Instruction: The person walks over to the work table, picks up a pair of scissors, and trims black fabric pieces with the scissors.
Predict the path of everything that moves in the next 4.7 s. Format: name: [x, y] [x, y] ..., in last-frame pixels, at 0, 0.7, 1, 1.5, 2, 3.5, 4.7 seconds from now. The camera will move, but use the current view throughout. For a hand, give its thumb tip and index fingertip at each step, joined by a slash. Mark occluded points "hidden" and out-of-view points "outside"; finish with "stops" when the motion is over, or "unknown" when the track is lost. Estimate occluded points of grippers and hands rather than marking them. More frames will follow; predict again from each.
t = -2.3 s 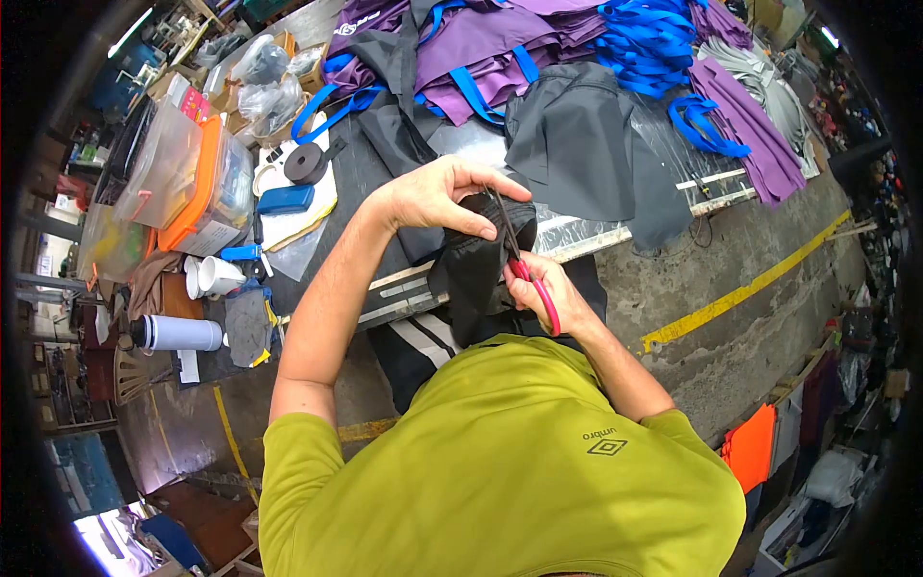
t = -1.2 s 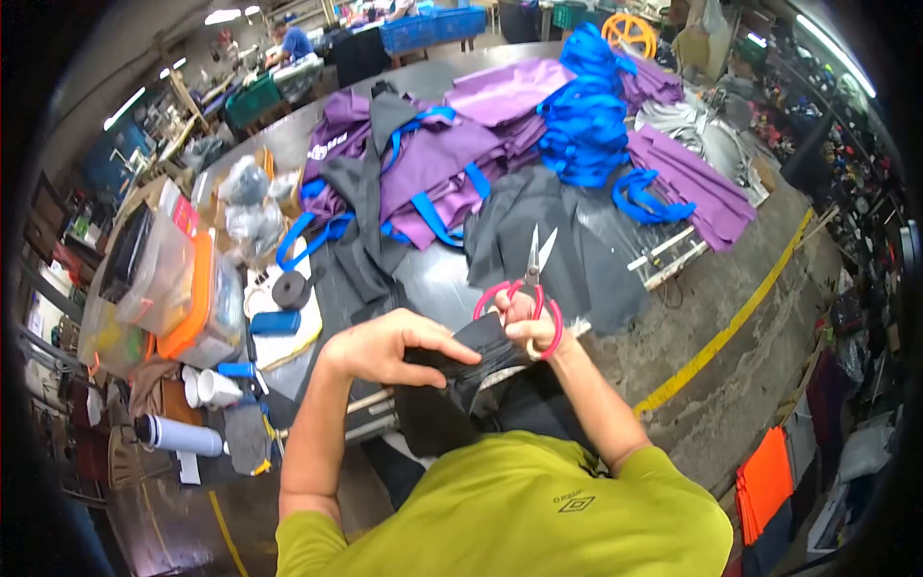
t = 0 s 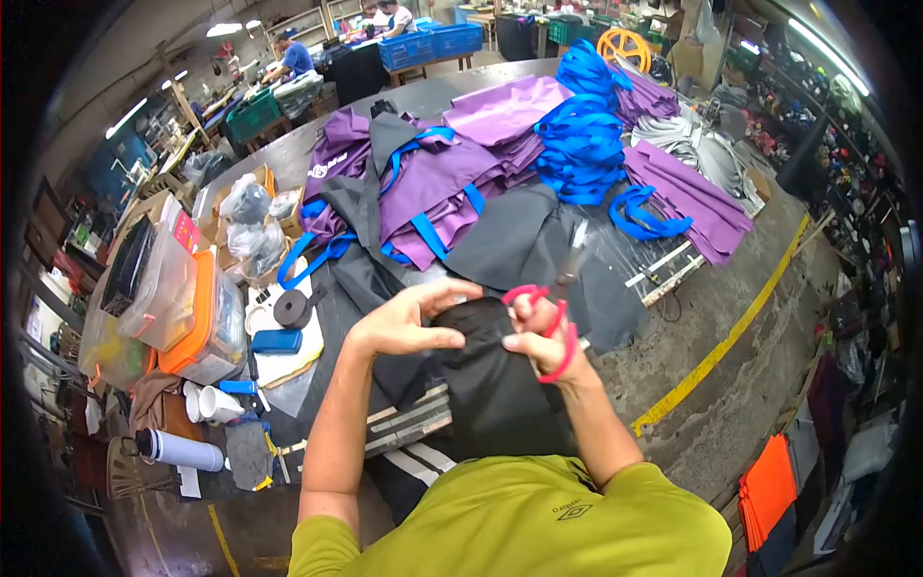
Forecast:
pink-handled scissors: [555, 300] [588, 290] [561, 300] [478, 396] [472, 393] [531, 328] [569, 197]
black zippered fabric strip: [490, 375] [398, 410] [390, 392] [376, 404] [375, 408] [397, 427] [404, 389]
black fabric panel: hidden hidden hidden [410, 386] [433, 356] [509, 419] [548, 265]
left hand: [465, 341]/[479, 297] [420, 356]/[415, 341] [424, 325]/[431, 286] [411, 349]/[430, 322] [426, 365]/[449, 323] [430, 406]/[473, 390] [414, 311]/[416, 271]
right hand: [507, 347]/[524, 316] [551, 319]/[563, 299] [516, 337]/[532, 318] [467, 412]/[486, 420] [458, 408]/[470, 415] [520, 375]/[504, 353] [550, 206]/[572, 198]

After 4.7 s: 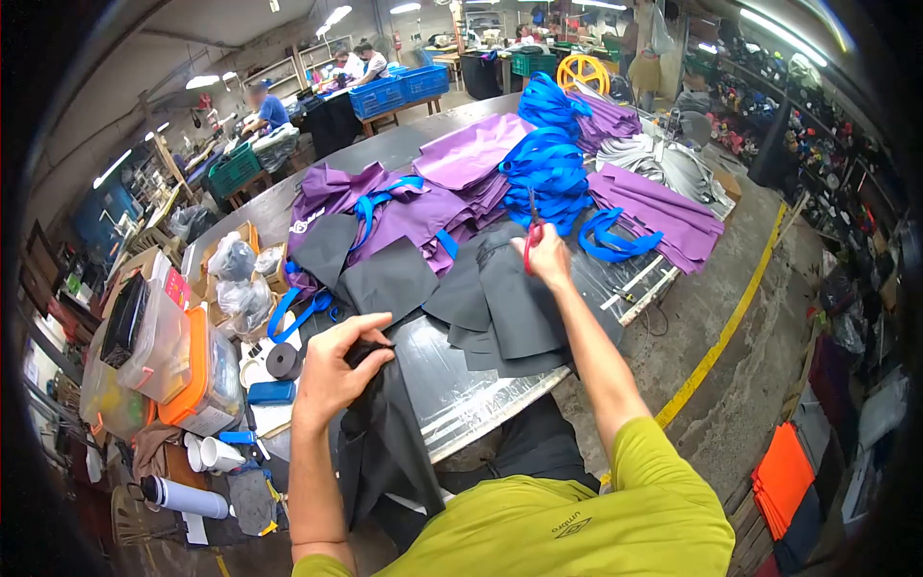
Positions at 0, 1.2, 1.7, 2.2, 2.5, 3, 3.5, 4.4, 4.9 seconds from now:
pink-handled scissors: [534, 232] [557, 291] [548, 307] [554, 358] [468, 438] [464, 430] [466, 427] [482, 433] [530, 341]
black zippered fabric strip: [387, 426] [408, 391] [402, 416] [399, 419] [385, 429] [393, 436] [401, 438] [425, 448] [408, 459]
black fabric panel: hidden [462, 368] [441, 386] [449, 414] [412, 413] [407, 401] [412, 393] [481, 400] [465, 407]
left hand: [390, 355]/[388, 319] [404, 382]/[418, 321] [408, 385]/[430, 363] [410, 384]/[430, 357] [407, 389]/[429, 354] [414, 396]/[438, 358] [422, 401]/[443, 360] [436, 421]/[459, 383] [414, 433]/[442, 404]
right hand: [516, 243]/[537, 233] [513, 310]/[533, 297] [508, 324]/[528, 316] [540, 377]/[533, 378] [460, 454]/[477, 462] [452, 444]/[470, 453] [454, 443]/[471, 451] [466, 460]/[485, 447] [499, 380]/[499, 354]

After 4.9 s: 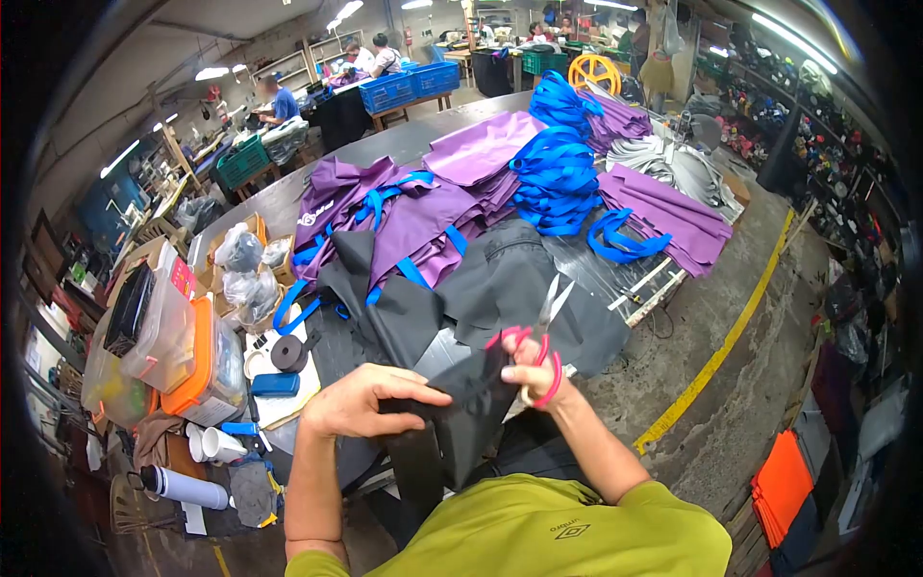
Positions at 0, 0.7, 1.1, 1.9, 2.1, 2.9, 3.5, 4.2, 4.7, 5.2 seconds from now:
pink-handled scissors: [538, 339] [521, 252] [526, 324] [579, 302] [567, 294] [484, 415] [476, 423] [475, 428] [495, 412] [522, 344]
black zippered fabric strip: [412, 454] [415, 409] [420, 397] [408, 416] [399, 417] [399, 426] [398, 434] [408, 448] [413, 450] [398, 466]
black fabric panel: [473, 404] [469, 315] stops
black fabric panel: hidden hidden hidden [476, 360] [475, 353] [461, 409] [464, 406] [481, 410] [468, 422] [487, 426]
left hand: [420, 429]/[449, 400] [421, 369]/[418, 332] [452, 387]/[463, 345] [411, 378]/[407, 365] [414, 369]/[419, 340] [418, 384]/[439, 356] [426, 392]/[447, 362] [439, 411]/[462, 380] [441, 420]/[464, 391] [402, 432]/[431, 410]
right hand: [506, 378]/[506, 351] [490, 268]/[500, 259] [481, 354]/[503, 330] [522, 324]/[546, 306] [517, 313]/[540, 297] [480, 433]/[494, 440] [468, 440]/[489, 446] [465, 452]/[483, 448] [479, 447]/[489, 429] [508, 385]/[499, 361]

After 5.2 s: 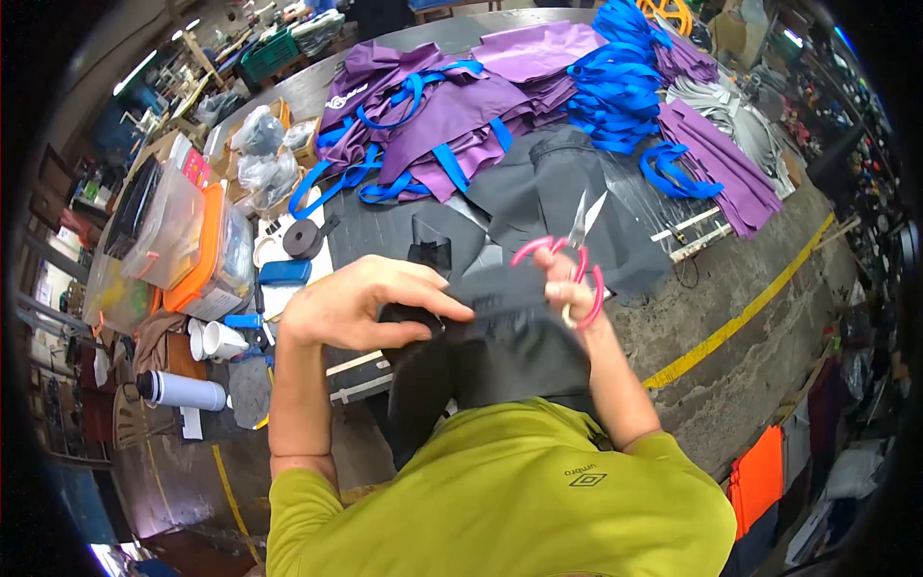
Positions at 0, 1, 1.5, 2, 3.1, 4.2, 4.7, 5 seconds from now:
pink-handled scissors: [570, 252] [523, 226] [626, 206] [567, 207] [481, 327] [486, 329] [487, 331] [550, 291]
black zippered fabric strip: [415, 378] [443, 299] [494, 274] [380, 327] [409, 315] [415, 338] [421, 349] [413, 345]
black fabric panel: [516, 339] [521, 196] stops
black fabric panel: hidden hidden hidden [475, 258] [462, 282] [476, 301] [495, 309] [465, 320]
left hand: [425, 335]/[466, 313] [463, 256]/[467, 179] [453, 297]/[466, 281] [405, 293]/[432, 270] [425, 281]/[455, 241] [438, 295]/[470, 254] [450, 310]/[481, 271] [421, 323]/[454, 285]
right hand: [549, 296]/[540, 268] [468, 268]/[494, 240] [556, 214]/[588, 199] [521, 225]/[544, 215] [468, 345]/[486, 355] [468, 348]/[493, 355] [478, 356]/[492, 359] [515, 315]/[520, 302]

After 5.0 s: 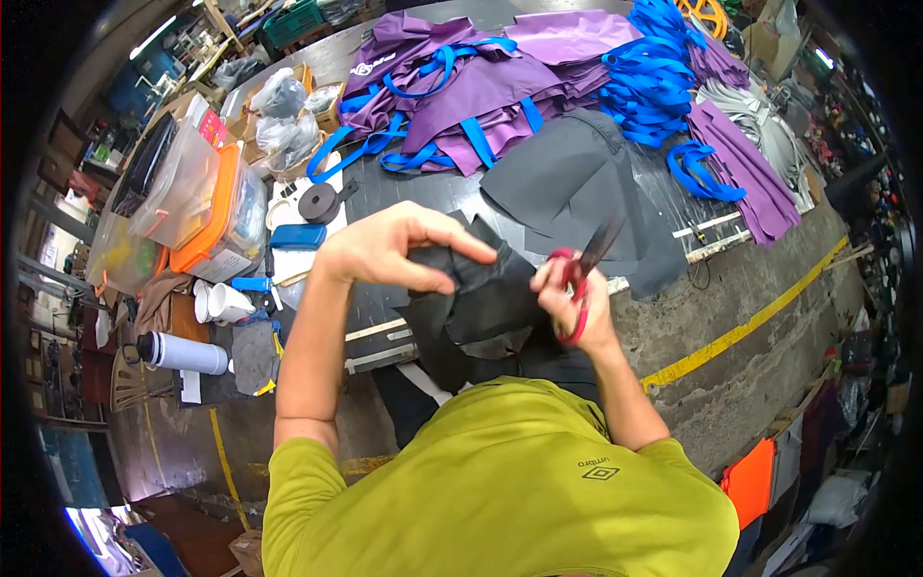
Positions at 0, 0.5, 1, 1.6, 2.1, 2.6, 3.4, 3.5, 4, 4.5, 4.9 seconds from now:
pink-handled scissors: [580, 274] [533, 215] [584, 165] [551, 131] [595, 157] [573, 169] [476, 298] stops
black zippered fabric strip: [437, 317] [417, 347] [365, 339] [410, 289] [429, 256] [376, 292] [384, 303] [383, 303] [399, 313] [403, 316] [418, 318]
black fabric panel: [495, 296] [476, 326] [504, 254] [564, 180] stops
black fabric panel: hidden hidden hidden hidden [504, 229] [472, 229] [459, 224] [462, 226] [470, 245] [479, 252] [496, 276]
left hand: [448, 295]/[485, 258] [424, 310]/[474, 287] [376, 288]/[409, 243] [431, 183]/[445, 113] [450, 242]/[466, 220] [417, 240]/[451, 216] [420, 252]/[451, 211] [423, 255]/[454, 214] [434, 264]/[460, 226] [440, 269]/[468, 232] [452, 280]/[479, 242]
right hand: [544, 296]/[548, 283] [511, 233]/[501, 238] [545, 188]/[555, 175] [501, 155]/[517, 149] [537, 180]/[558, 162] [527, 171]/[546, 168] [464, 316]/[480, 328] [463, 316]/[478, 327] [461, 319]/[478, 326] stops

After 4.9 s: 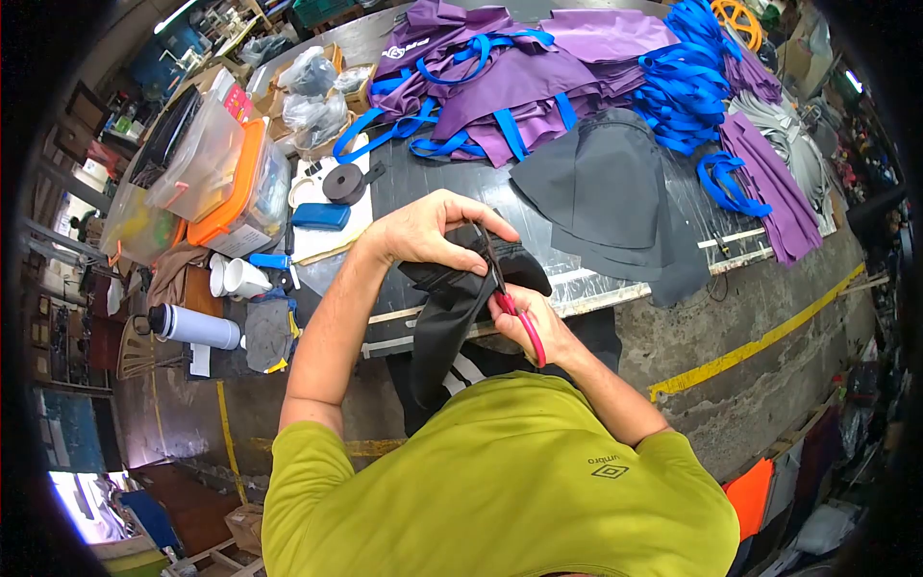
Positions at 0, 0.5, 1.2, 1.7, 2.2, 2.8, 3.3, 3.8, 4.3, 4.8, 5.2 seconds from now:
pink-handled scissors: [505, 300] [512, 316] [609, 242] [606, 226] [653, 135] [665, 134] [643, 189] [608, 212] [517, 205] [549, 229] [541, 258]
black zippered fabric strip: [443, 310] [456, 313] [477, 352] [476, 330] [485, 298] [508, 273] [561, 225] [474, 239] [422, 293] [457, 255] [454, 279]
black fabric panel: [522, 271] [519, 279] [521, 307] [494, 311] [591, 189] [592, 190] [624, 193] stops
left hand: [481, 273]/[511, 237] [488, 281]/[521, 243] [492, 313]/[551, 301] [466, 289]/[534, 281] [447, 263]/[484, 200] [514, 212]/[524, 157] [545, 225]/[551, 202] [441, 206]/[438, 192] [442, 212]/[437, 202] [461, 268]/[444, 258] [467, 244]/[469, 244]
right hand: [490, 318]/[502, 323] [491, 335]/[506, 332] [578, 287]/[571, 262] [574, 274]/[572, 253] [645, 139]/[658, 138] [645, 133]/[669, 134] [591, 197]/[611, 186] [556, 219]/[578, 214] [475, 247]/[495, 218] [490, 250]/[512, 235] [490, 283]/[510, 265]

